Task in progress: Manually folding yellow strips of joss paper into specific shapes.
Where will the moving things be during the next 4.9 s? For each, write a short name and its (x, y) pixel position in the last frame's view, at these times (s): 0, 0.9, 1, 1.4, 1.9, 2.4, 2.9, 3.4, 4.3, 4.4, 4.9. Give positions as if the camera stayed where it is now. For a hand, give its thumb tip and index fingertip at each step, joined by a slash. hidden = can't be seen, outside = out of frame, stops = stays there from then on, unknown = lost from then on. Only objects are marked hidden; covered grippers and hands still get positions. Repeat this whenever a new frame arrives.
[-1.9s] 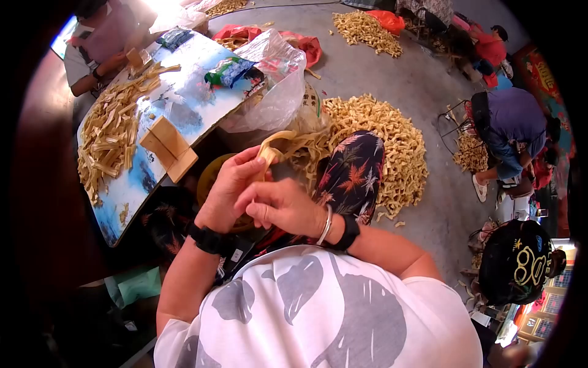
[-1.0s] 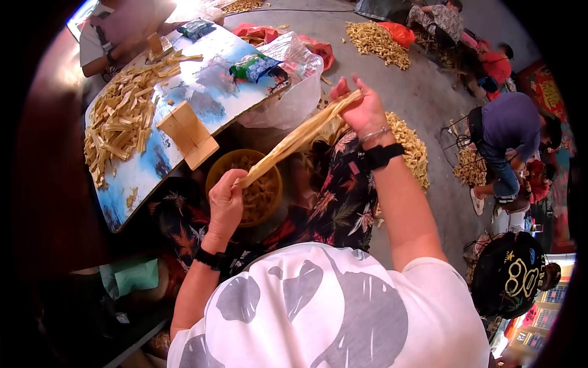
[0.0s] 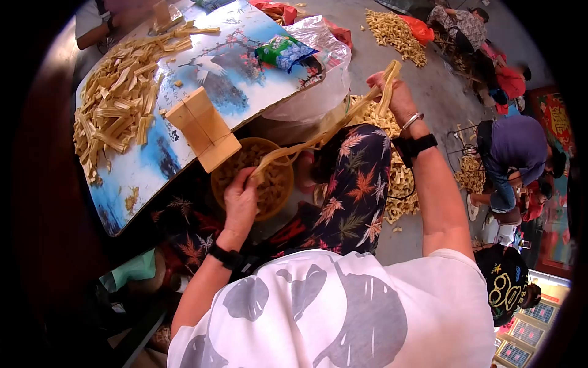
long yellow strip: (322, 138) (257, 181) (274, 179) (314, 178) (310, 182) (296, 219) (284, 214) (281, 209) (267, 217) (269, 216) (266, 211)
left hand: (254, 177)/(258, 170) (263, 180)/(272, 185) (280, 195)/(284, 199) (288, 209)/(291, 213) (289, 198)/(294, 206) (284, 187)/(293, 189) (262, 212)/(268, 206) (272, 216)/(282, 199) (249, 210)/(250, 212) (250, 208)/(249, 207) (263, 218)/(248, 193)
right hand: (372, 76)/(368, 84) (286, 220)/(284, 216) (294, 182)/(290, 184) (334, 134)/(324, 133) (324, 150)/(318, 156) (293, 228)/(289, 222) (295, 206)/(289, 205) (280, 208)/(274, 206) (282, 224)/(287, 219) (283, 226)/(288, 221) (271, 229)/(274, 219)

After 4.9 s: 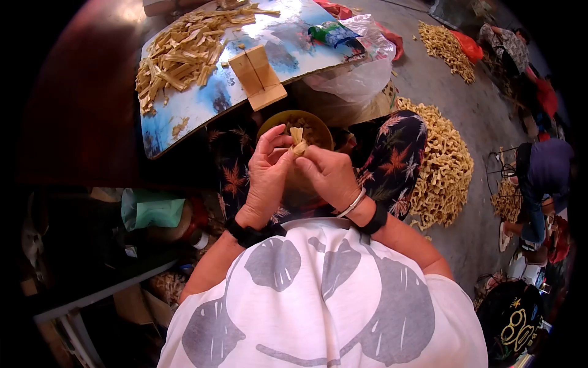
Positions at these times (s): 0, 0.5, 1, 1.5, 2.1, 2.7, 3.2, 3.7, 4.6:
long yellow strip: (299, 145) (306, 156) (293, 156) (251, 88) (248, 64) (246, 59) (253, 118) (247, 135) (300, 175)
left hand: (295, 151)/(286, 127) (299, 160)/(299, 160) (281, 162)/(283, 165) (244, 91)/(245, 95) (237, 67)/(236, 67) (235, 62)/(233, 62) (238, 57)/(237, 57) (217, 84)/(227, 84) (306, 156)/(315, 162)
right hand: (300, 162)/(305, 156) (309, 137)/(308, 145) (302, 139)/(304, 139) (270, 70)/(274, 74) (262, 56)/(265, 51) (264, 52)/(265, 49) (262, 55)/(263, 50) (305, 66)/(303, 68) (305, 165)/(303, 165)

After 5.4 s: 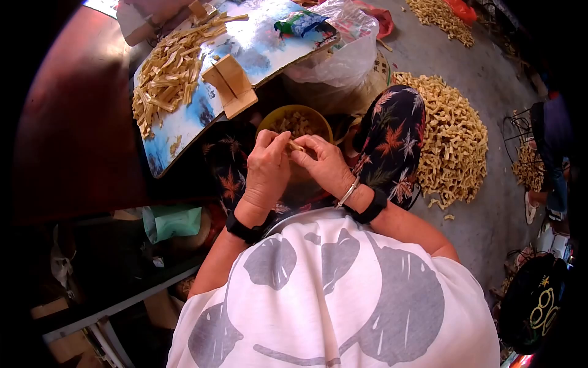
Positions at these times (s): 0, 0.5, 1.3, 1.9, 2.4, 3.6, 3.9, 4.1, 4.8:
long yellow strip: (294, 146) (291, 141) (272, 138) (281, 156) (248, 117) (239, 117) (213, 80) (216, 70) (238, 134)
left hand: (280, 145)/(290, 133) (284, 145)/(287, 144) (280, 146)/(286, 142) (271, 162)/(275, 163) (239, 127)/(242, 122) (241, 127)/(243, 118) (203, 87)/(202, 85) (209, 77)/(208, 75) (201, 95)/(207, 91)
right hand: (294, 148)/(294, 147) (294, 143)/(290, 144) (291, 152)/(297, 144) (285, 144)/(287, 141) (252, 97)/(253, 102) (238, 97)/(239, 103) (227, 69)/(231, 68) (227, 57)/(229, 51) (248, 66)/(251, 65)

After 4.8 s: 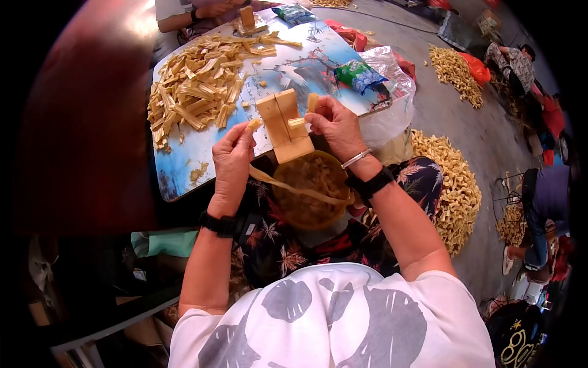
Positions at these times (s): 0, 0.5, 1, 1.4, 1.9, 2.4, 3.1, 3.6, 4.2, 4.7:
long yellow strip: (285, 186) (325, 187) (338, 214) (334, 222) (337, 212) (335, 208) (320, 205) (336, 213) (316, 206) (277, 110)
left hand: (251, 130)/(257, 127) (322, 196)/(323, 186) (332, 212)/(340, 212) (321, 221)/(331, 213) (330, 215)/(337, 201) (326, 204)/(328, 208) (325, 210)/(327, 201) (329, 218)/(333, 219) (309, 212)/(312, 216) (265, 115)/(262, 114)
right hand: (309, 113)/(310, 111) (317, 194)/(314, 183) (320, 246)/(320, 243) (341, 212)/(342, 210) (338, 215)/(337, 208) (339, 207)/(330, 210) (333, 212)/(334, 213) (341, 188)/(337, 191) (321, 193)/(320, 192) (296, 99)/(301, 95)

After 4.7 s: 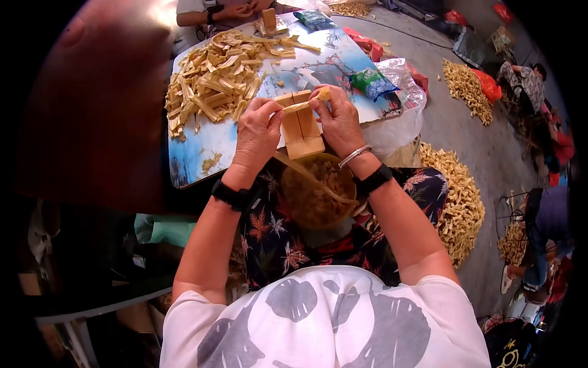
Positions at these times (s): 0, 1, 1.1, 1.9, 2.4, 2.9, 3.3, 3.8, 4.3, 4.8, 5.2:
long yellow strip: (294, 109) (298, 103) (299, 102) (302, 182) (330, 198) (339, 206) (343, 209) (364, 196) (372, 180) (340, 197) (325, 193)
left hand: (282, 112)/(279, 111) (289, 107)/(286, 106) (289, 105)/(287, 105) (280, 142)/(284, 145) (327, 206)/(330, 199) (329, 212)/(329, 201) (331, 213)/(337, 209) (356, 187)/(370, 176) (361, 172)/(361, 166) (325, 183)/(326, 183) (330, 200)/(332, 192)
right hand: (312, 99)/(317, 96) (315, 97)/(316, 92) (314, 99)/(316, 92) (356, 130)/(356, 134) (322, 208)/(320, 199) (346, 197)/(336, 200) (347, 241)/(345, 237) (363, 183)/(357, 189) (380, 176)/(366, 173) (352, 202)/(346, 214) (337, 206)/(338, 205)

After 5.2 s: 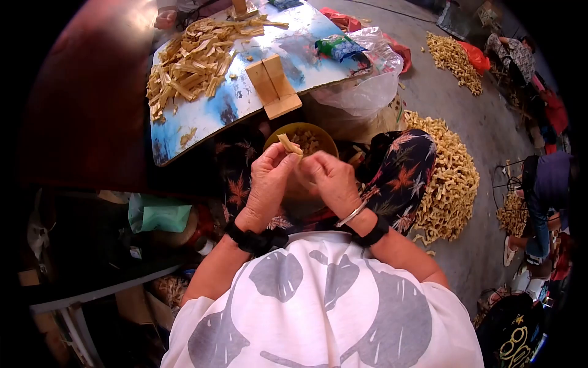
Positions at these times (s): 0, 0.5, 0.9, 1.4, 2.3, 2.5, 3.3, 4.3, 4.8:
long yellow strip: (292, 148) (293, 159) (285, 163) (262, 70) (253, 150) (259, 153) (317, 160) (312, 166) (310, 161)
yellow knotted piece: hidden hidden hidden hidden (303, 77) (326, 108) hidden hidden hidden
left hand: (297, 154)/(299, 146) (288, 167)/(294, 174) (277, 168)/(281, 175) (250, 75)/(246, 73) (244, 80)/(245, 78) (244, 101)/(248, 100) (295, 160)/(306, 173) (304, 169)/(313, 154) (304, 164)/(306, 164)
right hand: (306, 161)/(309, 161) (292, 154)/(293, 159) (292, 147)/(293, 152) (281, 58)/(281, 57) (303, 76)/(301, 73) (326, 109)/(331, 106) (306, 163)/(306, 165) (316, 167)/(315, 165) (316, 159)/(308, 163)

